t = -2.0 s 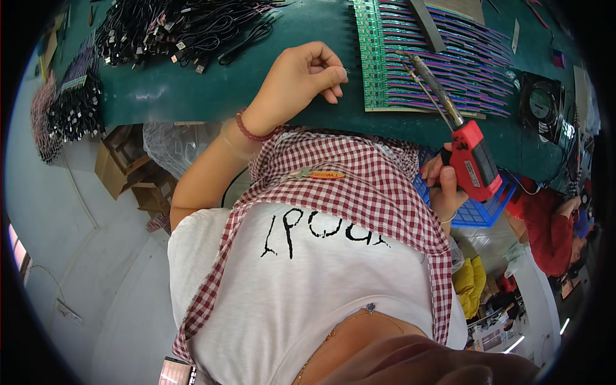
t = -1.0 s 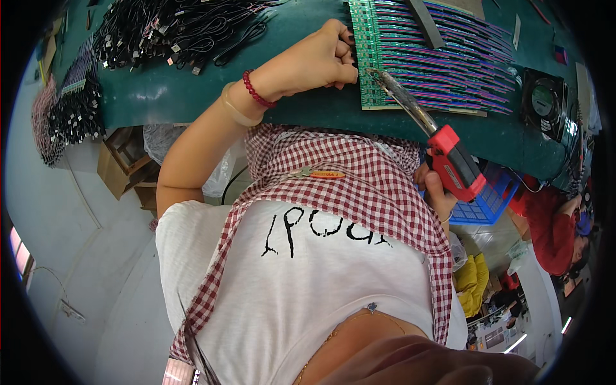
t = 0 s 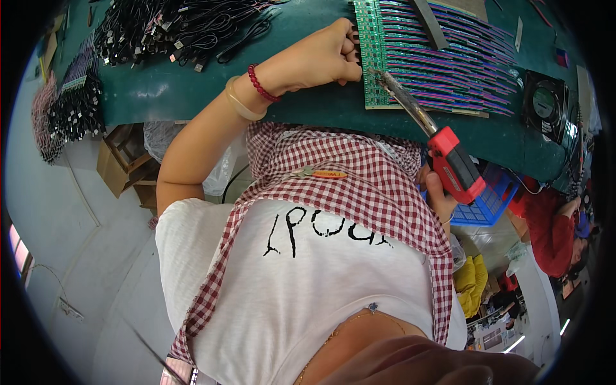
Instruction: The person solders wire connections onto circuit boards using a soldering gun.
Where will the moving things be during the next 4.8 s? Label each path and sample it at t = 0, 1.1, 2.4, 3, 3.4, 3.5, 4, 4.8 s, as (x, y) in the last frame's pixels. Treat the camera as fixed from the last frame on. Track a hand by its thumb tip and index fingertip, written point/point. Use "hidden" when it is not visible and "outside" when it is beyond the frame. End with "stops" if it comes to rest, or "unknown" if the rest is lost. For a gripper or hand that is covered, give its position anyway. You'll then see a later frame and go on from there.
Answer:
red soldering gun: (449, 156) (450, 161) (460, 158) (461, 156) (470, 153) (472, 153) (473, 155) (466, 158)
small black component: hidden hidden hidden hidden (345, 67) (345, 68) (351, 86) hidden
left hand: (362, 72)/(360, 41) (363, 72)/(362, 41) (364, 71)/(362, 43) (363, 73)/(363, 47) (340, 68)/(337, 55) (340, 68)/(336, 58) (346, 81)/(350, 80) (358, 77)/(356, 82)
right hand: (421, 177)/(430, 157) (421, 178)/(428, 164) (431, 175)/(439, 152) (436, 173)/(440, 148) (445, 168)/(450, 143) (448, 168)/(452, 143) (448, 170)/(451, 145) (445, 177)/(444, 151)

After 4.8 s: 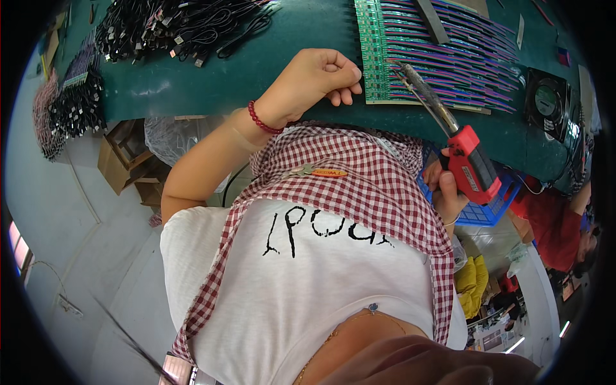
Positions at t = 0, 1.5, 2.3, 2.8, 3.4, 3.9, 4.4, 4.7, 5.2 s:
red soldering gun: (468, 155) (459, 157) (452, 157) (452, 162) (455, 163) (464, 161) (481, 160) stops
left hand: (357, 73)/(356, 78) (361, 76)/(356, 83) (363, 76)/(352, 80) (362, 76)/(353, 81) (363, 76)/(353, 80) (362, 76)/(354, 81) outside outside (336, 68)/(332, 60)
right hand: (447, 174)/(445, 148) (435, 175)/(439, 151) (428, 176)/(430, 162) (423, 180)/(428, 167) (424, 182)/(431, 165) (438, 178)/(442, 151) (458, 176)/(457, 147) (460, 174)/(460, 144) (454, 175)/(454, 144)

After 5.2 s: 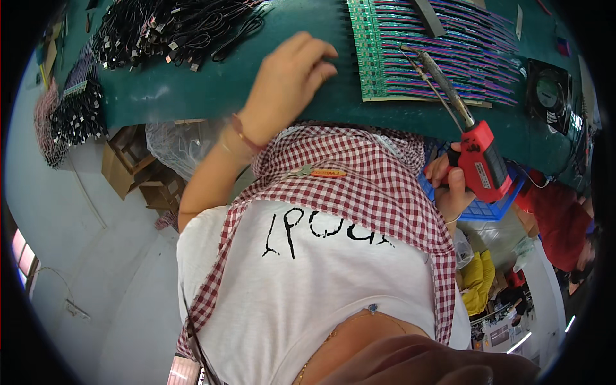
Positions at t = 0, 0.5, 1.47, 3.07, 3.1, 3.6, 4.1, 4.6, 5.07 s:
red soldering gun: (480, 152) (473, 153) (452, 154) (456, 153) (456, 153) (474, 154) (481, 153) (475, 153) (473, 151)
left hand: (332, 66)/(327, 58) (347, 75)/(338, 69) (356, 76)/(349, 79) (356, 76)/(349, 81) (356, 76)/(349, 81) (344, 86)/(334, 77) (347, 85)/(347, 85) (354, 85)/(355, 84) (361, 87)/(360, 87)
right hand: (456, 172)/(455, 139) (451, 174)/(449, 143) (423, 176)/(430, 161) (427, 174)/(439, 154) (426, 174)/(438, 153) (451, 173)/(450, 142) (459, 172)/(456, 142) (453, 174)/(450, 141) (450, 171)/(448, 140)

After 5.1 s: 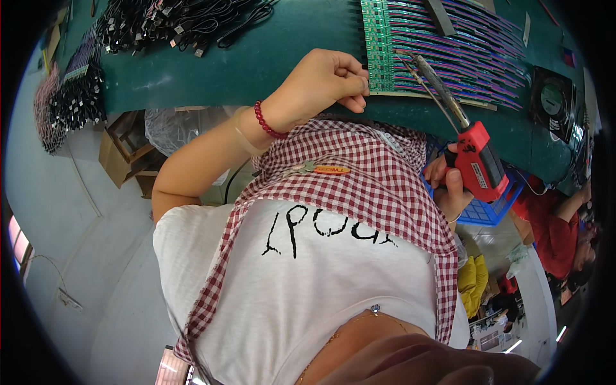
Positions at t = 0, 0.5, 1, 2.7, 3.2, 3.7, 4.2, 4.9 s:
red soldering gun: (476, 152) (464, 159) (458, 161) (457, 162) (551, 223) (562, 186) (560, 225) (563, 227)
left hand: (368, 82)/(366, 82) (366, 76)/(359, 83) (366, 77)/(358, 82) (364, 77)/(354, 82) (351, 78)/(344, 83) (352, 67)/(345, 74) outside outside
right hand: (453, 171)/(452, 140) (443, 180)/(443, 153) (435, 183)/(433, 163) (429, 182)/(435, 164) (539, 226)/(547, 199) (554, 173)/(553, 170) (557, 214)/(559, 203) (558, 218)/(560, 198)

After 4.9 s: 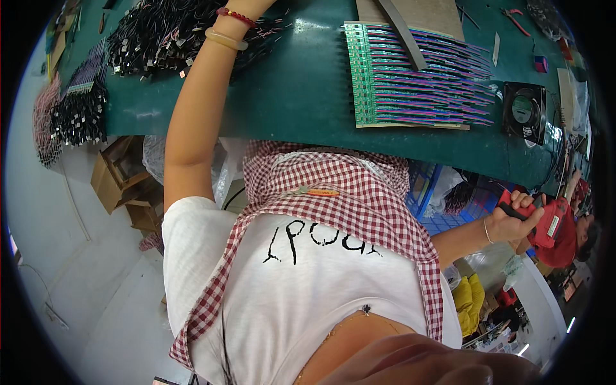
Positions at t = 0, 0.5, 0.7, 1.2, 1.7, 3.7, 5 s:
red soldering gun: (549, 219) (487, 148) (430, 121) (428, 129) (452, 160) (443, 188) (486, 101)
left hand: outside (371, 128)/(368, 117) (381, 156)/(374, 141) (383, 162)/(377, 152) (348, 117)/(341, 123) (353, 117)/(346, 121) (274, 44)/(272, 36)
right hand: (543, 213)/(542, 195) (447, 161)/(462, 136) (392, 159)/(402, 134) (389, 159)/(392, 153) (433, 181)/(431, 159) (421, 207)/(424, 185) (472, 126)/(453, 95)

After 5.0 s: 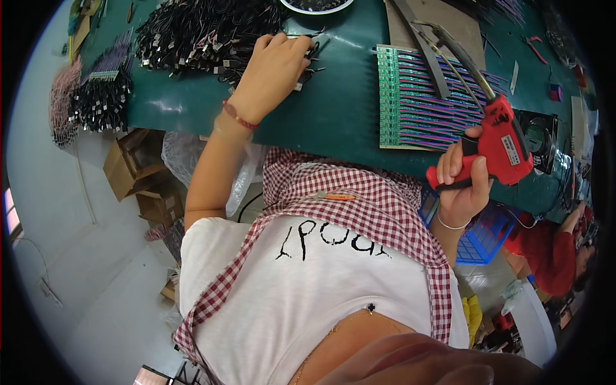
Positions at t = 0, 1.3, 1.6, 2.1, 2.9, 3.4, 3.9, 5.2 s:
red soldering gun: (501, 135) (481, 100) (463, 101) (474, 99) (459, 85) (460, 86) (497, 108) (468, 140)
black USB cable: (304, 73) (371, 116) (374, 119) (377, 115) (384, 125) (380, 111) (364, 58) hidden
left hand: (307, 59)/(306, 51) (399, 118)/(393, 121) (397, 122)/(391, 122) (395, 117)/(395, 113) (394, 115)/(396, 113) (397, 104)/(399, 100) (379, 58)/(379, 52) (395, 62)/(387, 57)
right hand: (486, 157)/(472, 126) (441, 122)/(453, 98) (419, 122)/(422, 115) (432, 117)/(438, 107) (421, 107)/(431, 95) (421, 110)/(427, 99) (467, 127)/(473, 106) (441, 158)/(448, 153)

